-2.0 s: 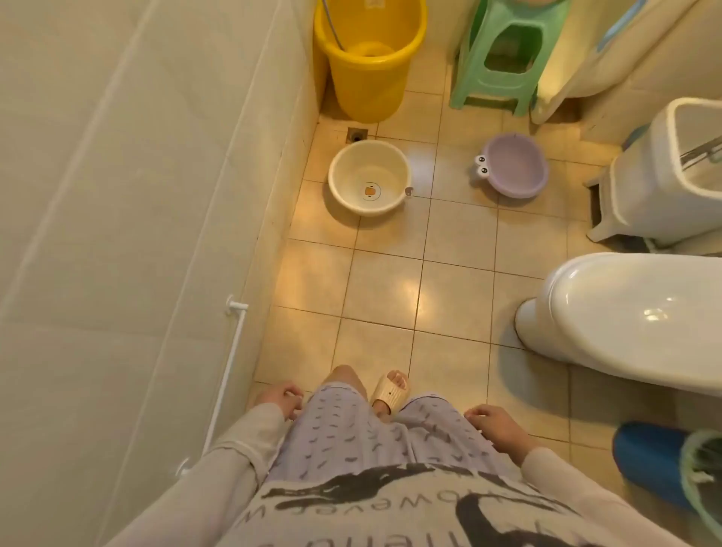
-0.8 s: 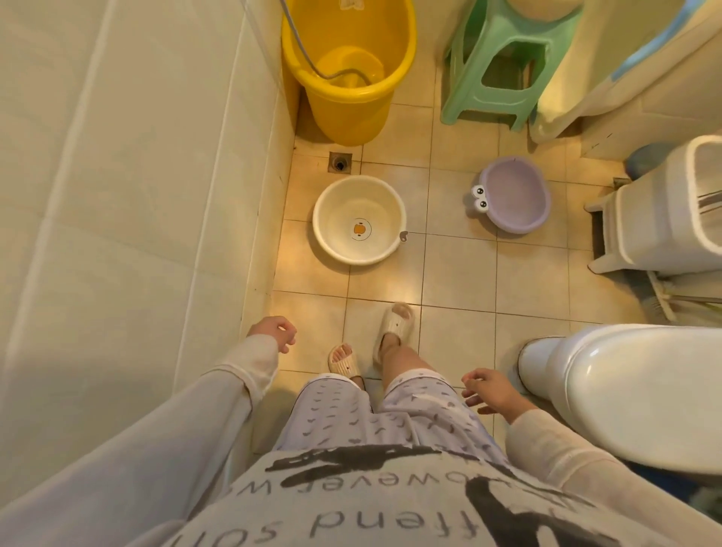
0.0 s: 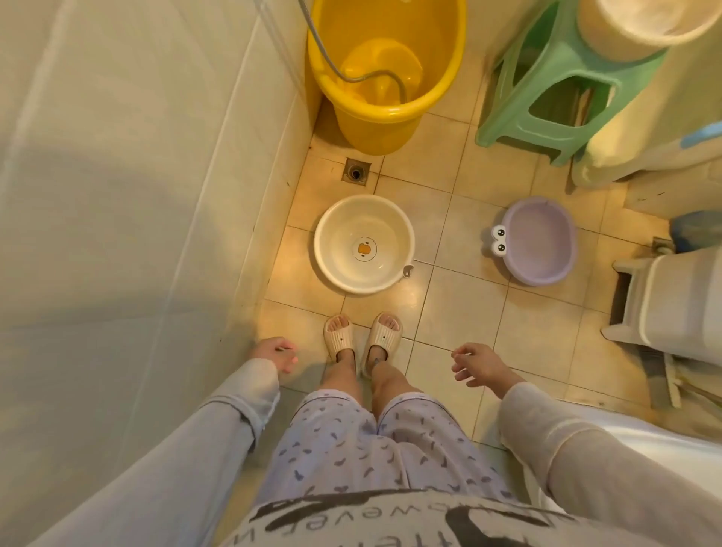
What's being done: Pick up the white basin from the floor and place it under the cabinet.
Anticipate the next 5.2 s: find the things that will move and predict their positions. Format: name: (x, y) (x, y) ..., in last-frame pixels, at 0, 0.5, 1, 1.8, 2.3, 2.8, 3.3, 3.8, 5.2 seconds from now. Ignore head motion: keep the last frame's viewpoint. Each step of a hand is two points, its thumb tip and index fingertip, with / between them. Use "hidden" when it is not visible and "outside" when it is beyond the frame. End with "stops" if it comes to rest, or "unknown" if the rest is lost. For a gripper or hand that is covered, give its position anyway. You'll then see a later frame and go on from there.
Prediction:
white basin with duck print: (364, 244) (364, 244) (364, 244) (367, 263) (393, 273) (442, 313) (448, 527) outside outside
left hand: (288, 358)/(291, 355) (311, 295)/(314, 298) (323, 255)/(317, 257) (300, 273)/(298, 275) (288, 265)/(293, 255) (353, 239)/(362, 234) (459, 388)/(468, 399) outside outside
right hand: (457, 356)/(452, 361) (439, 292)/(434, 295) (410, 257)/(420, 254) (431, 276)/(436, 272) (483, 304)/(481, 294) (504, 394)/(517, 379) outside outside outside

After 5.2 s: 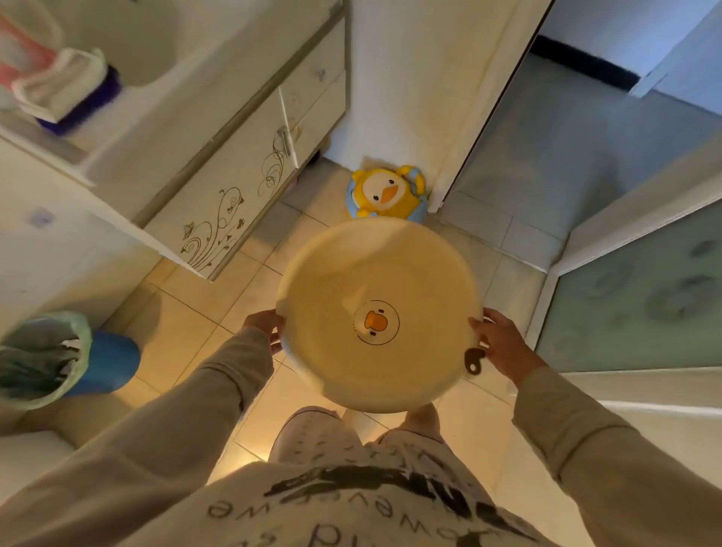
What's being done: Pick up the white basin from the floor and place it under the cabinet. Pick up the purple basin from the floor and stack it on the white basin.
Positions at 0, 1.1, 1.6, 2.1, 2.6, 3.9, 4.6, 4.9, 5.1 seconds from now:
white basin with duck print: (379, 316) (376, 231) (356, 242) (340, 272) (291, 245) (277, 240) stops
left hand: (285, 325)/(287, 315) (331, 282)/(322, 284) (326, 293)/(318, 294) (313, 306)/(311, 306) (275, 278)/(273, 274) (365, 324)/(369, 320) (393, 329)/(389, 323) (467, 331)/(462, 326) (507, 342)/(501, 338)
right hand: (468, 318)/(467, 308) (428, 186)/(423, 183) (400, 199)/(394, 197) (369, 236)/(368, 238) (321, 220)/(321, 219) (412, 228)/(411, 233) (408, 180)/(405, 183) (372, 190)/(374, 194) (353, 238)/(356, 242)

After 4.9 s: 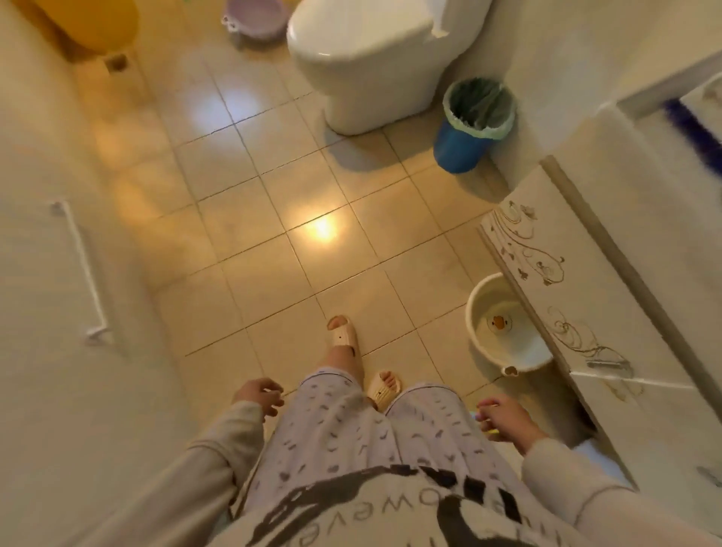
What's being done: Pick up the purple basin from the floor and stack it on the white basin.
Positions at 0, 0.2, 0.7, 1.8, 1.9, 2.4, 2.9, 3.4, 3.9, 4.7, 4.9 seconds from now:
left hand: (274, 396)/(282, 396) (235, 429)/(244, 426) (190, 374)/(198, 369) (146, 146)/(154, 145) (139, 131)/(147, 131) outside outside outside outside outside outside
right hand: (486, 414)/(479, 412) (436, 347)/(429, 347) (355, 253)/(349, 257) (266, 34)/(264, 43) (262, 28)/(260, 37) (260, 6)/(259, 9) outside outside outside outside (264, 18)/(269, 24)

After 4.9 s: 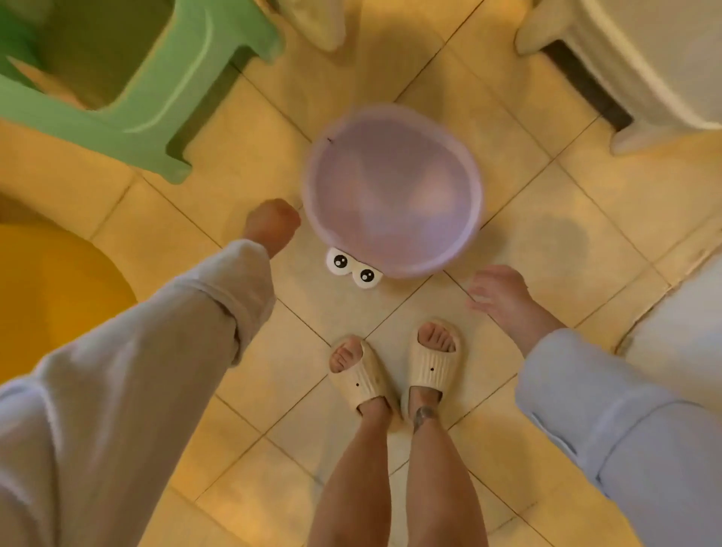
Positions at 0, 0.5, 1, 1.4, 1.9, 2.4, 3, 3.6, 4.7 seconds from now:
purple basin with cartoon eyes: (393, 191) (401, 208) (433, 440) hidden hidden hidden hidden outside outside
left hand: (291, 219)/(296, 225) (315, 194)/(309, 194) (197, 487)/(215, 479) unknown
right hand: (470, 278)/(473, 269) (469, 252)/(474, 242) (659, 446)/(654, 401) unknown

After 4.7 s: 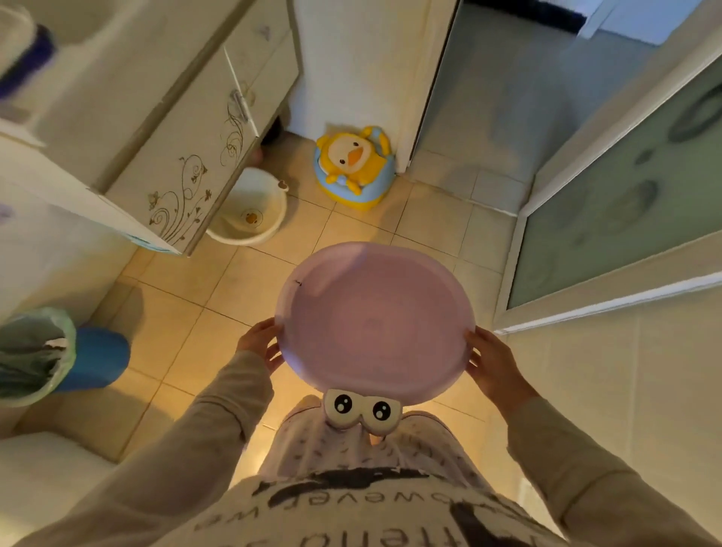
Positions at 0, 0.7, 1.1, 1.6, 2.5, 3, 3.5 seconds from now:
purple basin with cartoon eyes: (375, 324) (382, 207) (341, 167) (314, 154) (308, 213) (253, 200) (243, 201)
left hand: (284, 327)/(283, 319) (310, 234)/(303, 230) (279, 209)/(274, 206) (285, 209)/(278, 205) (297, 245)/(292, 248) (250, 232)/(248, 233) (238, 233)/(236, 236)
right hand: (464, 331)/(461, 324) (454, 185)/(450, 186) (402, 132)/(400, 136) (347, 106)/(343, 112) (328, 181)/(331, 181) (274, 178)/(269, 173) (266, 179)/(261, 171)

